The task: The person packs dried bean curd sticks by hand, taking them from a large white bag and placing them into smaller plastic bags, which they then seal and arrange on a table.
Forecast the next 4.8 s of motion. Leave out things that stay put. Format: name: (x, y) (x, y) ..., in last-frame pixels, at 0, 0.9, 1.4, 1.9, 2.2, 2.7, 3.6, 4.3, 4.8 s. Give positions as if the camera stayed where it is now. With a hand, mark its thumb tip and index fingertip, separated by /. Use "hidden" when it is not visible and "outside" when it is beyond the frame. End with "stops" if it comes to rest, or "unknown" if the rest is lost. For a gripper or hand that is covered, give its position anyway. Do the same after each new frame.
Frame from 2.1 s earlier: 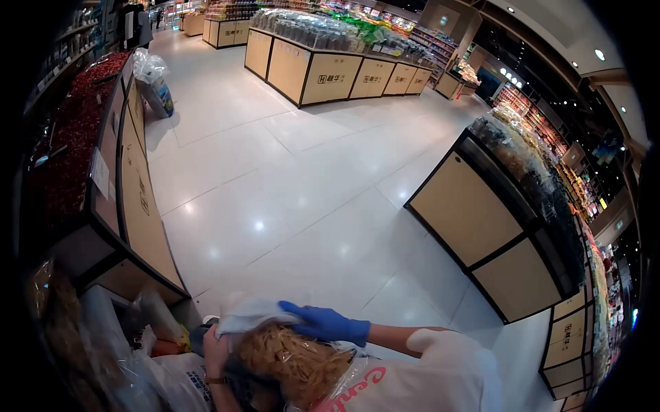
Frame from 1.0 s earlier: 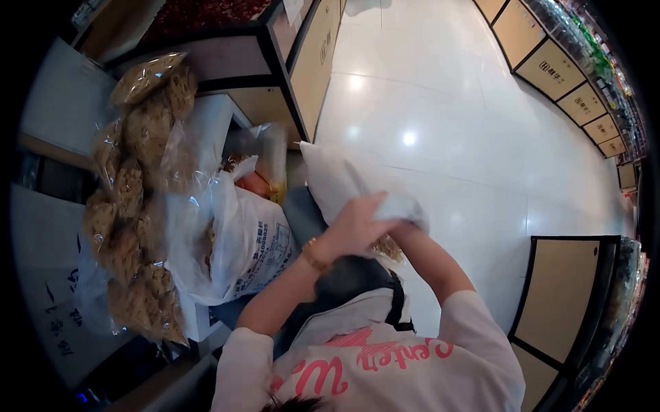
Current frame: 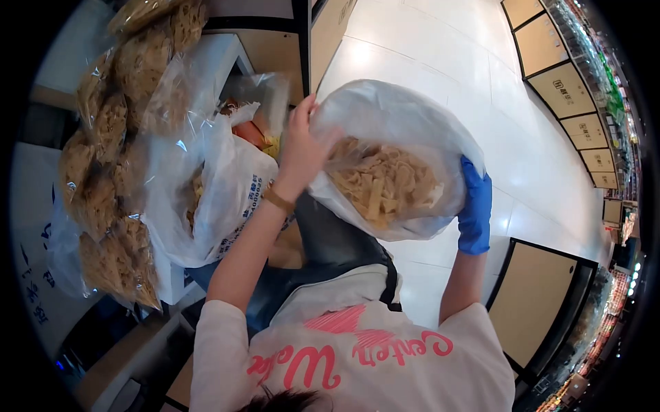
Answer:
white woven sack: (392, 163) (355, 168) (396, 170) (398, 191) (396, 189) (411, 171) (423, 173) (428, 180) (426, 182)
clear bag of bean curd sticks: (382, 183) (351, 180) (382, 172) (400, 189) (401, 187) (418, 162) (412, 170) (421, 176) hidden
clear bag of bean curd sticks: (76, 167) (76, 167) (76, 167) (76, 167) (76, 167) (76, 167) (73, 161) (270, 111) (361, 161)
left hand: (336, 121)/(320, 101) (398, 172)/(391, 164) (364, 196)/(364, 193) (382, 236)/(387, 234) (381, 243)/(388, 236) (198, 168)/(185, 134) (60, 181)/(64, 180) (298, 219)/(263, 205) (374, 227)/(380, 216)
right hand: (466, 155)/(456, 149) (413, 177)/(417, 166) (470, 184)/(457, 172) (428, 232)/(397, 236) (400, 217)/(392, 211) (454, 183)/(446, 177) (496, 182)/(490, 172) (484, 176)/(475, 159) (462, 180)/(459, 170)

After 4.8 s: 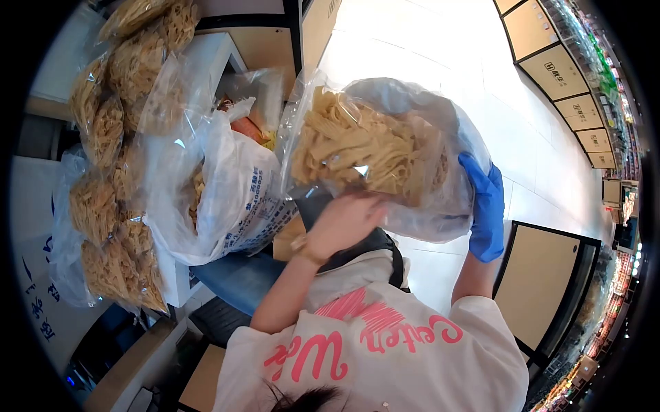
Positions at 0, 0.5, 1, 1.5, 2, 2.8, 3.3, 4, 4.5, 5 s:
white woven sack: (428, 160) (414, 154) (385, 157) (399, 159) (395, 160) (398, 161) (384, 157) (427, 183) (413, 164) (395, 154)
clear bag of bean curd sticks: (361, 146) (370, 146) (394, 151) (410, 157) (407, 159) (409, 165) (394, 161) (389, 154) (385, 148) (378, 148)
clear bag of bean curd sticks: (94, 207) (94, 207) (94, 207) (94, 207) (86, 205) (100, 196) (62, 237) (364, 120) (430, 95) (413, 101)
left hand: (379, 209)/(384, 198) (303, 146)/(299, 130) (409, 191)/(393, 142) (116, 207)/(100, 205) (95, 214)/(78, 203) (74, 207)/(82, 208) (65, 230)/(66, 226) (358, 198)/(305, 156) (445, 179)/(396, 133) (425, 174)/(400, 137)
right hand: (463, 154)/(458, 146) (468, 151)/(468, 143) (446, 172)/(440, 157) (470, 160)/(464, 144) (460, 175)/(459, 153) (459, 173)/(457, 157) (462, 166)/(452, 151) (444, 169)/(447, 154) (474, 167)/(479, 137) (452, 149)/(453, 127)

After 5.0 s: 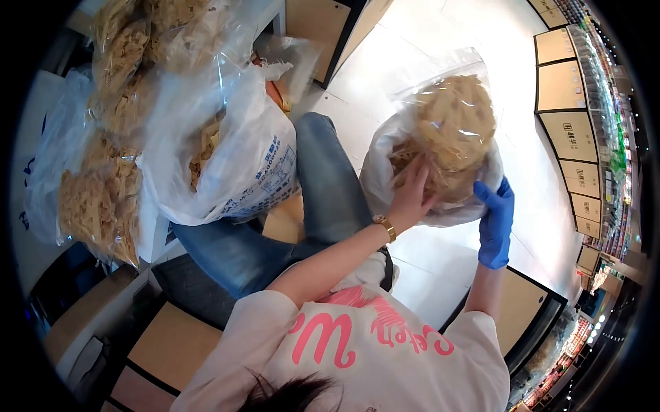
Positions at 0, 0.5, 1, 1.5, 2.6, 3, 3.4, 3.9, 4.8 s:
white woven sack: (425, 170) (403, 177) (397, 188) (407, 199) (410, 196) (403, 193) (395, 198) (388, 179) (400, 194)
clear bag of bean curd sticks: (406, 158) (393, 172) (400, 180) (404, 187) hidden hidden hidden hidden hidden
clear bag of bean curd sticks: (454, 126) (436, 154) (414, 186) (425, 206) (433, 213) (436, 211) (415, 218) (400, 198) (414, 216)
left hand: (443, 197)/(433, 155) (414, 213)/(419, 187) (378, 189)/(385, 177) (408, 230)/(420, 226) (375, 196)/(371, 197) (376, 188)/(373, 190) (370, 190)/(368, 192) (107, 22)/(88, 17) unknown
right hand: (480, 183)/(484, 162) (452, 184)/(457, 169) (437, 219)/(435, 210) (454, 211)/(436, 215) (392, 205)/(389, 198) (393, 211)/(392, 209) (411, 198)/(417, 181) (408, 143)/(409, 137) (422, 166)/(419, 161)

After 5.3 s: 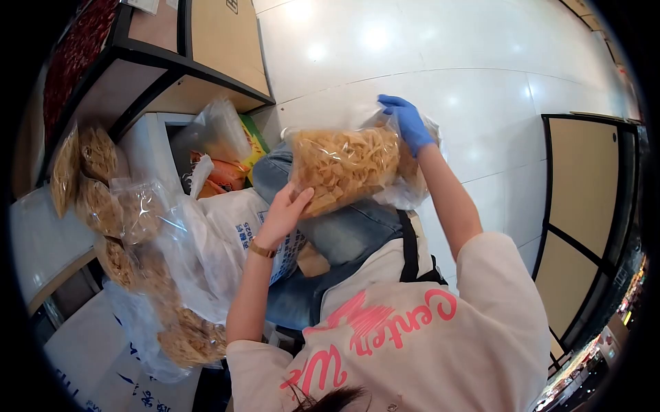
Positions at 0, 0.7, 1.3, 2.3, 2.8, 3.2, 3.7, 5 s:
white woven sack: (404, 160) (400, 154) (401, 166) (379, 139) (370, 137) (360, 133) (365, 144) (316, 125)
clear bag of bean curd sticks: (430, 163) (447, 159) hidden (420, 143) (414, 143) (391, 139) (398, 153) (349, 121)
clear bag of bean curd sticks: (343, 167) (405, 149) (404, 124) (379, 171) (366, 162) (351, 162) (354, 154) (315, 137)
left hand: (310, 187)/(313, 188) (366, 166)/(361, 152) (367, 147)/(371, 149) (341, 127)/(341, 122) (337, 141)/(333, 137) (322, 136)/(320, 128) (313, 146)/(301, 134) (60, 195)/(74, 182)
right hand: (387, 103)/(380, 95) (406, 132)/(385, 130) (456, 134)/(437, 126) (403, 168)/(402, 174) (371, 134)/(373, 147) (324, 136)/(337, 137) (370, 118)/(372, 110) (328, 89)/(310, 71)

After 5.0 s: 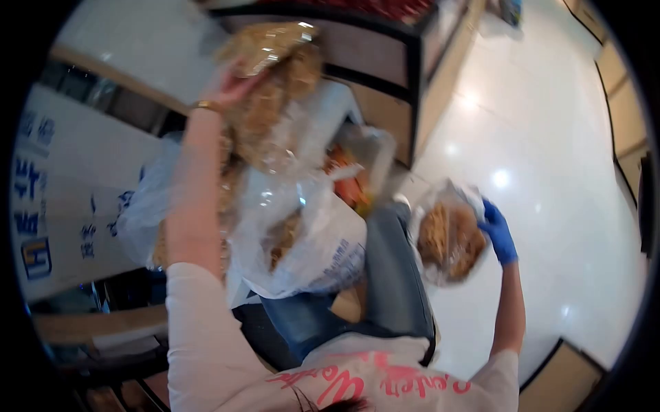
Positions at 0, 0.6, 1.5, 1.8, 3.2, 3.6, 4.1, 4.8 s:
white woven sack: (450, 232) (451, 231) (484, 236) (473, 243) (461, 214) (453, 225) (449, 208) (415, 198)
clear bag of bean curd sticks: (467, 247) (467, 246) hidden hidden hidden hidden hidden (441, 166)
clear bag of bean curd sticks: (437, 235) (438, 229) hidden hidden hidden hidden hidden (436, 204)
clear bag of bean curd sticks: (268, 45) (348, 80) (461, 282) (468, 287) (481, 252) (460, 273) (480, 227) (411, 200)
left hand: (243, 52)/(261, 60) (339, 137)/(331, 117) (467, 245)/(473, 238) (478, 246)/(471, 238) (463, 231)/(465, 220) (435, 250)/(438, 243) (458, 247)/(441, 247) (386, 215)/(387, 212)
right hand: (480, 221)/(480, 198) (482, 212)/(481, 207) (471, 296)/(487, 287) (468, 312)/(481, 307) (484, 235)/(499, 215) (456, 303)/(461, 295) (451, 232)/(470, 223) (435, 187)/(436, 185)

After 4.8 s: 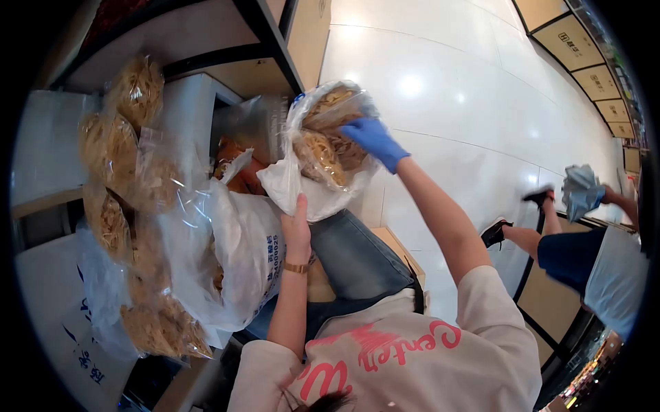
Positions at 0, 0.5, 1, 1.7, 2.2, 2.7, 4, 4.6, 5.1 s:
white woven sack: (322, 154) (333, 137) (325, 140) (331, 143) (343, 153) (350, 153) (226, 324) stops
clear bag of bean curd sticks: (335, 106) (333, 110) (330, 116) (336, 119) (350, 125) (353, 124) hidden hidden hidden
clear bag of bean curd sticks: (349, 149) (352, 147) (355, 144) (362, 164) (367, 165) (370, 168) hidden hidden hidden
clear bag of bean curd sticks: (319, 158) (315, 154) (312, 151) (313, 152) (320, 155) (331, 150) hidden hidden hidden
clear bag of bean curd sticks: (157, 332) (157, 332) (157, 332) (157, 332) (157, 332) (157, 332) (144, 329) (119, 334) (267, 264)
left hand: (297, 192)/(298, 184) (352, 175)/(348, 153) (320, 163)/(311, 145) (363, 188)/(370, 163) (376, 187)/(375, 160) (190, 285)/(166, 273) (167, 330)/(167, 326) (174, 346)/(176, 342) (235, 333)/(163, 301)
right hand: (340, 131)/(341, 127) (332, 149)/(332, 133) (376, 139)/(369, 125) (373, 142)/(379, 130) (407, 131)/(400, 127) (395, 131)/(396, 126) (171, 350)/(144, 355) (116, 319)/(111, 306) (349, 147)/(315, 141)

